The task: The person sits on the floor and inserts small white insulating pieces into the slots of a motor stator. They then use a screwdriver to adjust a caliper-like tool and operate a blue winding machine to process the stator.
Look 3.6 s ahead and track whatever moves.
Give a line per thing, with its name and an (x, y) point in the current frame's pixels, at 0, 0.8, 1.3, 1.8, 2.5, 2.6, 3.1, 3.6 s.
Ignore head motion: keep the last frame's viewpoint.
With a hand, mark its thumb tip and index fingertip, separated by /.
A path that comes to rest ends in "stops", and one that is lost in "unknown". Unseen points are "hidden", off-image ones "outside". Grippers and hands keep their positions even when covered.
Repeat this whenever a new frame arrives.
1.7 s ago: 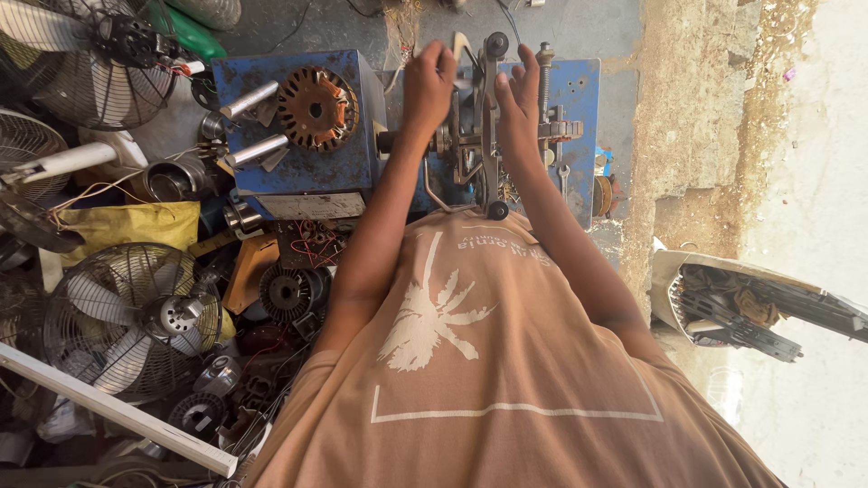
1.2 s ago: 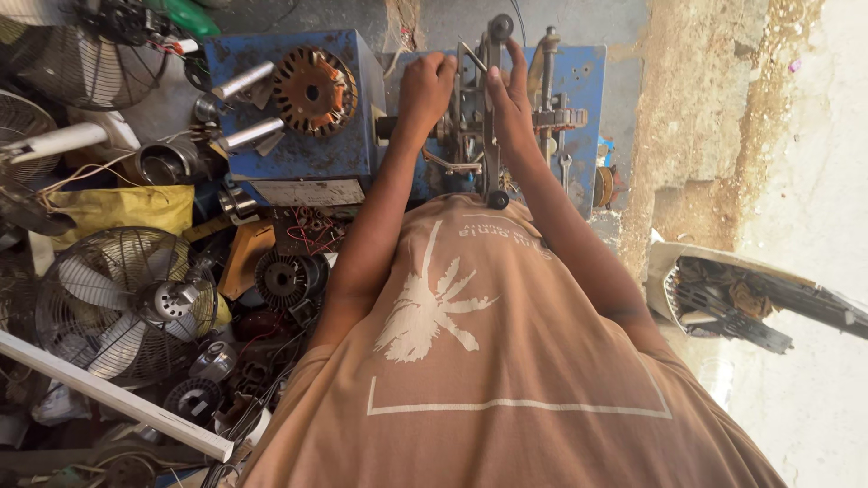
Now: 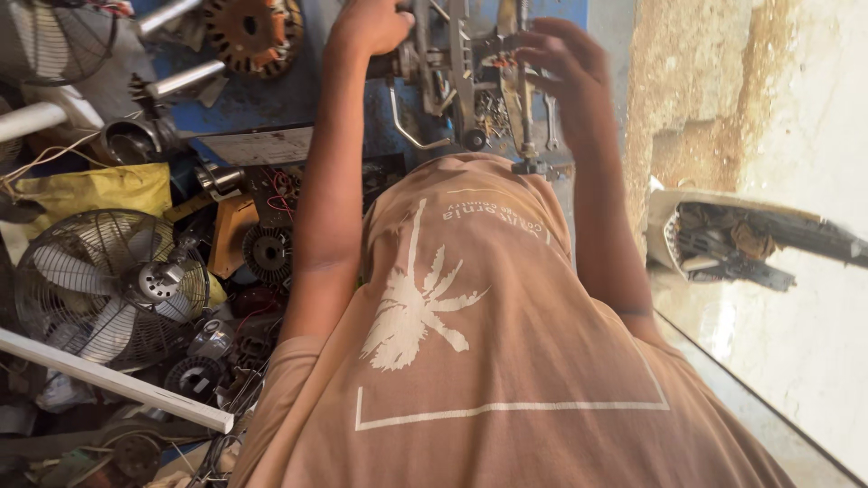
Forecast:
metal winding arm with black rollers: (458, 54) (456, 41) (460, 46) (458, 47) (461, 30) (460, 30) (455, 26) (459, 35)
left hand: (413, 15)/(402, 1) (399, 6)/outside (407, 14)/(393, 7) (408, 19)/(397, 2) (435, 66)/(433, 26) (438, 72)/(436, 27) (429, 58)/(433, 19) (433, 60)/(436, 23)
right hand: (548, 51)/(541, 25) (532, 82)/(539, 68) (530, 87)/(539, 79) (528, 91)/(537, 83) (526, 75)/(527, 87) (525, 75)/(524, 87) (522, 69)/(525, 78) (529, 66)/(522, 80)

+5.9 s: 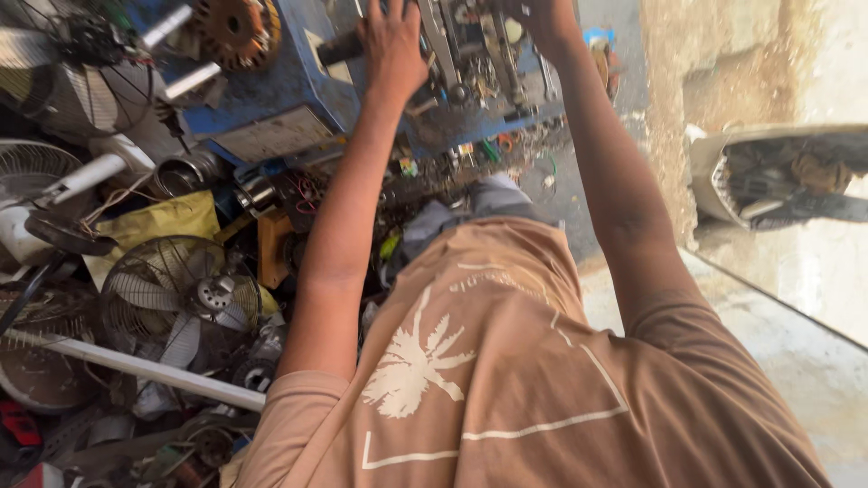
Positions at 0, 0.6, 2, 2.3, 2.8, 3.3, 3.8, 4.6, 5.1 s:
copper-wound stator with grey rim: (499, 7) outside (492, 10) outside stops
left hand: (411, 49)/(413, 7) (412, 65)/(410, 18) (417, 55)/(420, 26) (425, 53)/(419, 16) (458, 6)/(415, 19) outside/(415, 20) (457, 5)/(415, 19) (449, 5)/(408, 16) (424, 71)/(418, 24)
right hand: outside outside (506, 23)/outside (546, 42)/(552, 43) (520, 110)/(530, 104) (538, 116)/(510, 123) (531, 108)/(510, 123) (510, 120)/(516, 117) outside

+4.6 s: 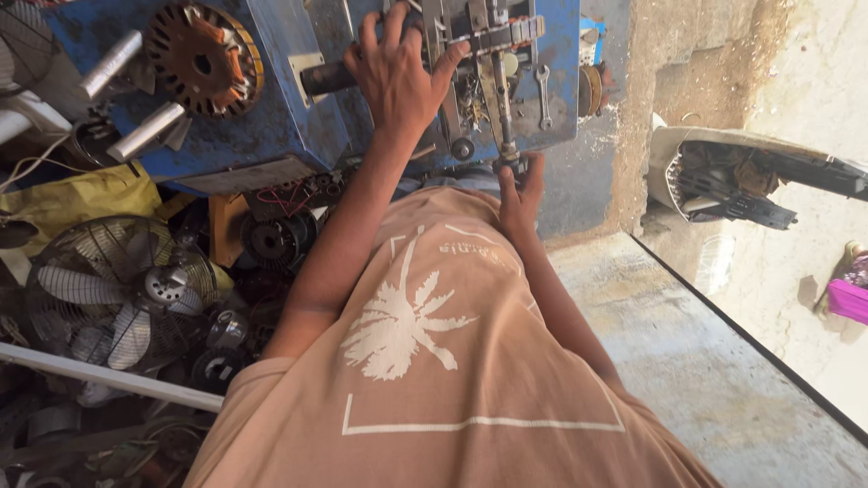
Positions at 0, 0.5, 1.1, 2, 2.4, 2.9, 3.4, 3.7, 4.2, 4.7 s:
copper-wound stator with grey rim: (499, 37) (499, 37) (499, 37) (499, 37) (505, 43) (501, 46) (510, 63) (508, 50) (501, 81) (491, 49)
metal winding arm with black rollers: (442, 57) (445, 56) (448, 56) (455, 51) (459, 50) (457, 55) (460, 53) (465, 43) (460, 93) (456, 71)
left hand: (462, 41)/(413, 36) (424, 100)/(424, 51) (420, 96)/(424, 52) (428, 85)/(434, 39) (423, 66)/(434, 50) (427, 67)/(432, 58) (430, 79)/(431, 70) (430, 64)/(435, 69) (435, 99)/(435, 83) (426, 72)/(420, 61)
right hand: (509, 167)/(512, 154) (569, 52)/(560, 23) (545, 28)/outside outside (525, 33)/(516, 29) (532, 34)/(528, 29) outside outside (538, 17)/(523, 29) (514, 29)/(512, 32)

